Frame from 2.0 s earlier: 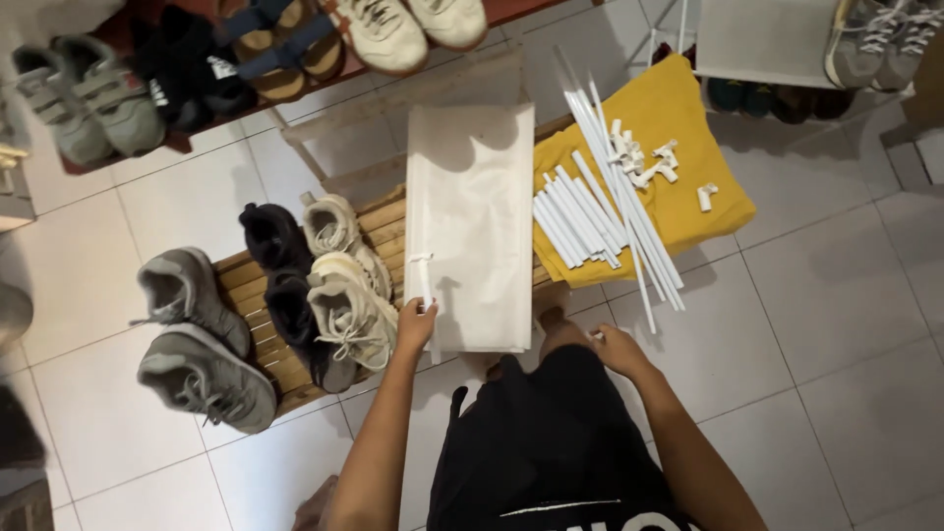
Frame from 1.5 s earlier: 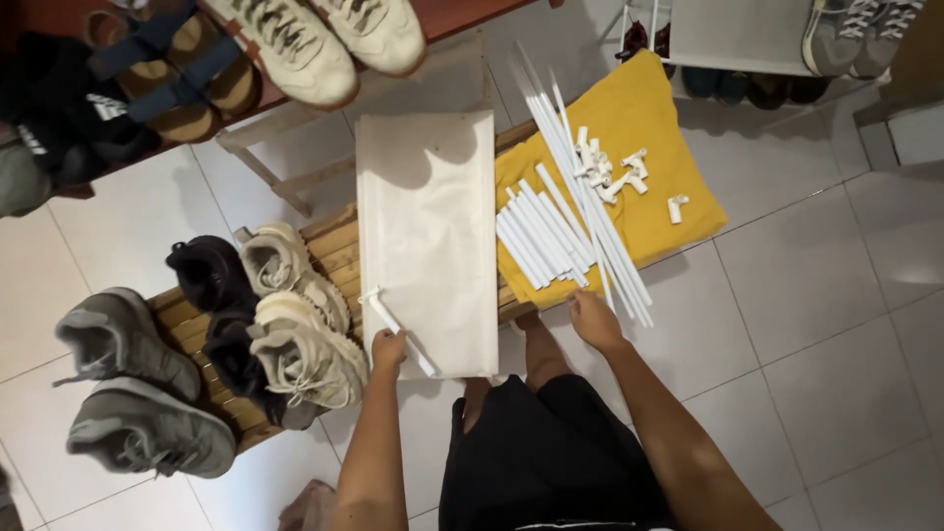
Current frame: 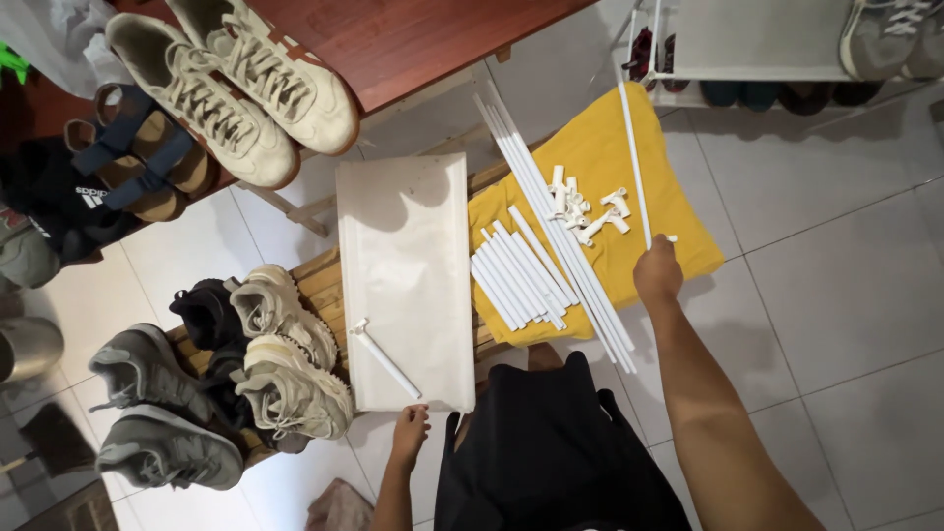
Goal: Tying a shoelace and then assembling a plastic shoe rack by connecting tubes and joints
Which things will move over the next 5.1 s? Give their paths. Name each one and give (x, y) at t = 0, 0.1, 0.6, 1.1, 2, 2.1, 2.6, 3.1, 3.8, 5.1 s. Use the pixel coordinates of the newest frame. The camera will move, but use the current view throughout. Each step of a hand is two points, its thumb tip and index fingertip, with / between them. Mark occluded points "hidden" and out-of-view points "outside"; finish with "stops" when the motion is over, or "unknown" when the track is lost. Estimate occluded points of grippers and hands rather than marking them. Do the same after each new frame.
long thin white rod: (634, 162) (632, 158) (638, 189) stops
short thick white tube: hidden hidden hidden (533, 254) (446, 345) (444, 350) (453, 370) (454, 357) (452, 370) (383, 405)
white plastic corner joint: (605, 223) (605, 223) (605, 223) (605, 223) (605, 223) (605, 223) (605, 221) (625, 222) (464, 291) (376, 347)
left hand: (421, 405)/(430, 405) (426, 405)/(435, 405) (432, 397)/(440, 397) (475, 412)/(471, 416) (431, 327)/(446, 324) (429, 334)/(443, 332) (443, 351)/(453, 350) (451, 333)/(459, 333) (442, 362)/(456, 363) (346, 446)/(365, 455)
right hand: (650, 253)/(653, 246) (647, 251)/(649, 244) (538, 283)/(538, 277) (514, 287)/(521, 267) (464, 345)/(465, 350) (486, 328)/(483, 331) (610, 224)/(605, 207) (615, 226)/(626, 219) (439, 308)/(430, 309) (300, 391)/(322, 407)

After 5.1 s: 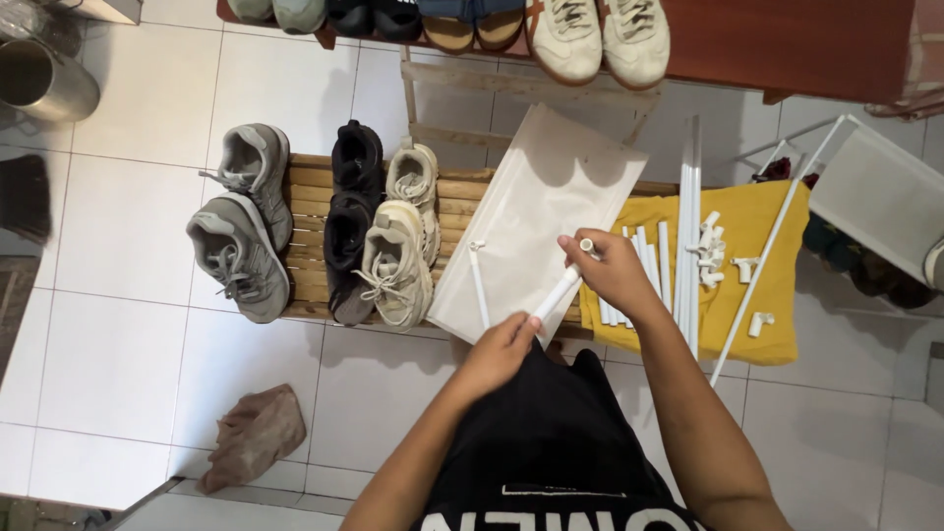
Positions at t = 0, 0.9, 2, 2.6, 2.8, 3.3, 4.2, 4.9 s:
short thick white tube: (543, 310) (480, 342) (496, 292) stops
white plastic corner joint: (581, 255) (502, 281) (493, 246) stops
short thick white tube: hidden hidden hidden hidden hidden hidden (630, 270) (653, 286)
left hand: (539, 317)/(537, 336) (474, 346)/(483, 361) (402, 375)/(416, 378) (427, 352)/(439, 355) (427, 352)/(437, 353) (470, 348)/(481, 351) (566, 320)/(569, 322) (659, 275)/(663, 277)
right hand: (558, 245)/(566, 269) (472, 333)/(471, 320) (506, 301)/(515, 283) (583, 362)/(582, 355) (616, 347)/(612, 348) (634, 310)/(641, 307) (620, 293)/(622, 296) (738, 307)/(751, 296)

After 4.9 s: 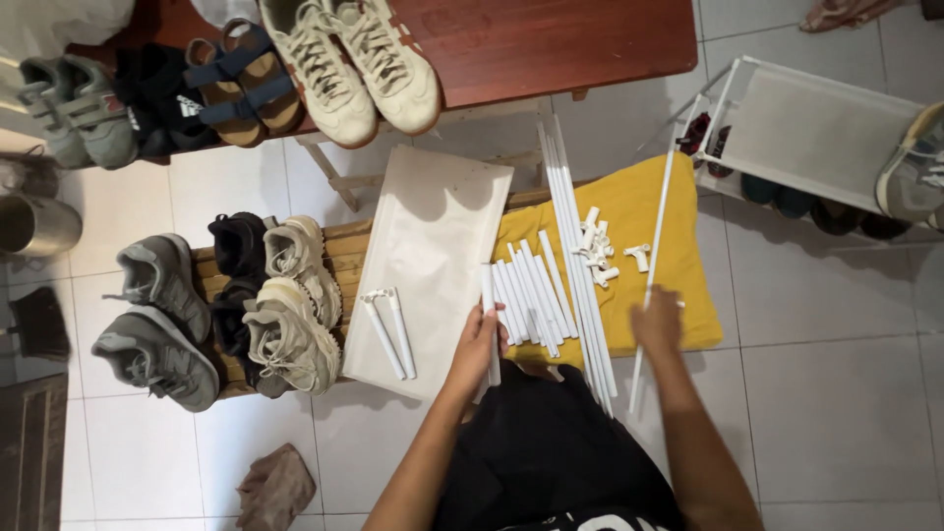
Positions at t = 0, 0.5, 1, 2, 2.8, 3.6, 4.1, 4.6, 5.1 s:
short thick white tube: (490, 322) (501, 348) (504, 350) (480, 355) (424, 381) (373, 395) (354, 418) (342, 365) (400, 331)
white plastic corner joint: (677, 304) (665, 307) (673, 273) (515, 291) (443, 315) (367, 334) (333, 336) (329, 312) (382, 297)
left hand: (489, 311)/(502, 309) (502, 333)/(518, 338) (510, 337)/(523, 339) (482, 369)/(492, 357) (424, 395)/(442, 386) (366, 408)/(384, 422) (350, 389)/(372, 402) (350, 402)/(340, 355) (346, 425)/(360, 409)
right hand: (631, 305)/(646, 290) (659, 317)/(670, 301) (669, 269)/(683, 268) (482, 274)/(473, 267) (411, 296)/(403, 285) (331, 323)/(325, 317) (300, 333)/(294, 312) (337, 397)/(340, 373) (397, 356)/(411, 345)

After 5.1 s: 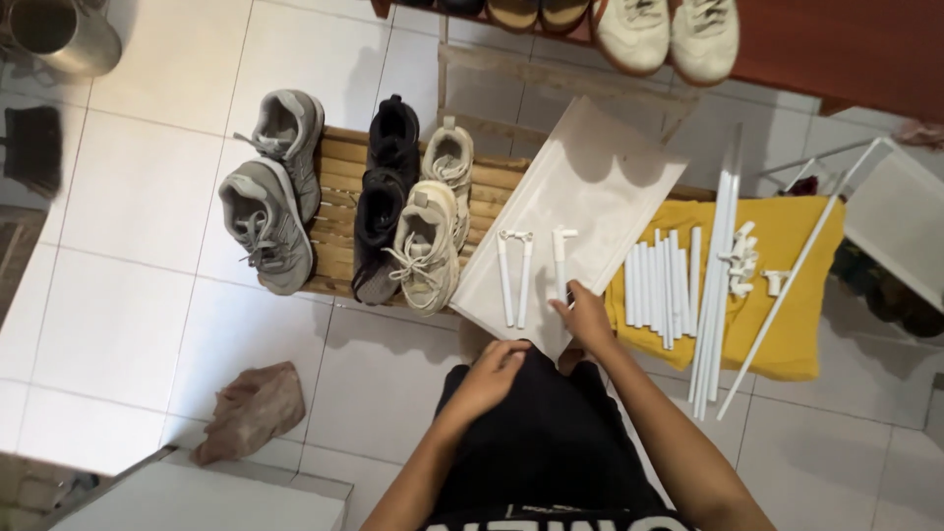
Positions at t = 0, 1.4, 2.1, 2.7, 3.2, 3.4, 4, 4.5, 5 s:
short thick white tube: hidden hidden (700, 308) (607, 325) (631, 320) (641, 318) (660, 307) (705, 307) (729, 322)
white plastic corner joint: hidden hidden hidden hidden (745, 291) (740, 287) (767, 306) (801, 277) (851, 285)
left hand: (521, 354)/(529, 343) (499, 365)/(502, 364) (609, 345)/(610, 345) (607, 316)/(603, 312) (631, 314)/(630, 307) (639, 314)/(638, 304) (663, 301)/(658, 291) (714, 304)/(718, 300) (735, 336)/(734, 325)
right hand: (552, 304)/(564, 298) (633, 302)/(635, 298) (680, 330)/(688, 330) (673, 325)/(669, 315) (735, 310)/(724, 294) (734, 309)/(728, 296) (763, 314)/(762, 295) (813, 292)/(815, 262) (861, 301)/(865, 273)

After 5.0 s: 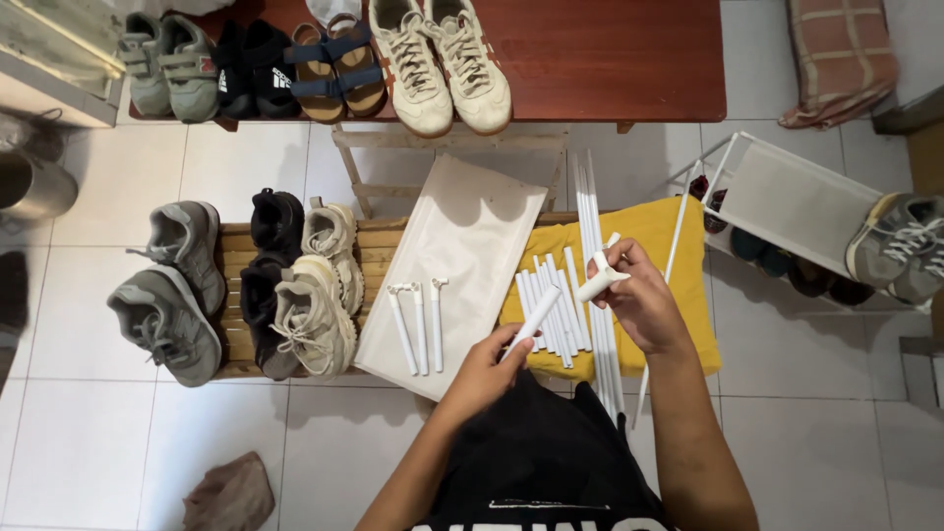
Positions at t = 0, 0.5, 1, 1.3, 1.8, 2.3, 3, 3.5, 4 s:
short thick white tube: (527, 329) (497, 342) (514, 356) (530, 357) (508, 371) (485, 379) (456, 406) (484, 428) (496, 410)
white plastic corner joint: (602, 276) (570, 298) (574, 302) (583, 299) (561, 287) (523, 306) (463, 328) (480, 349) (491, 336)
left hand: (530, 342)/(536, 331) (499, 354)/(509, 339) (514, 367)/(525, 355) (525, 366)/(537, 374) (522, 343)/(538, 359) (510, 341)/(519, 355) (461, 348)/(479, 357) (483, 369)/(499, 375) (492, 357)/(506, 359)
right hand: (611, 288)/(611, 262) (579, 279)/(575, 284) (558, 281)/(555, 269) (568, 283)/(560, 271) (543, 271)/(532, 258) (506, 299)/(493, 288) (564, 319)/(561, 314) (567, 348)/(565, 335) (557, 336)/(565, 335)

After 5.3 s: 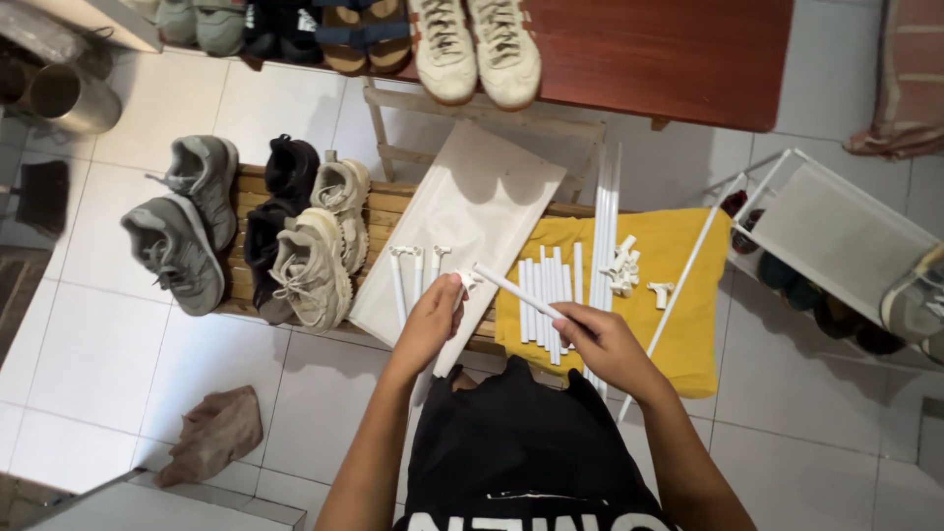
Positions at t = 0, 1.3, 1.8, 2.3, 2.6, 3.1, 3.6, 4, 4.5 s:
short thick white tube: (434, 354) (388, 328) (384, 305) (349, 326) (328, 339) (346, 287) hidden hidden hidden
white plastic corner joint: (466, 280) (400, 287) (394, 278) (360, 276) (369, 269) (345, 260) (342, 379) (299, 414) (239, 442)
short thin white tube: (524, 295) (355, 349) (347, 349) (362, 324) (362, 340) (336, 339) (291, 392) (259, 368) (99, 370)
left hand: (454, 276)/(467, 301) (408, 295)/(404, 315) (404, 289)/(396, 299) (374, 270)/(377, 301) (380, 257)/(379, 297) (361, 254)/(352, 254) (452, 343)/(453, 339) (387, 347)/(393, 360) (327, 363)/(335, 374)
right hand: (557, 324)/(545, 308) (521, 333)/(501, 312) (511, 328)/(489, 311) (503, 311)/(496, 295) (509, 335)/(504, 323) (499, 323)/(495, 339) (448, 352)/(450, 351) (433, 300)/(432, 297) (439, 301)/(446, 297)

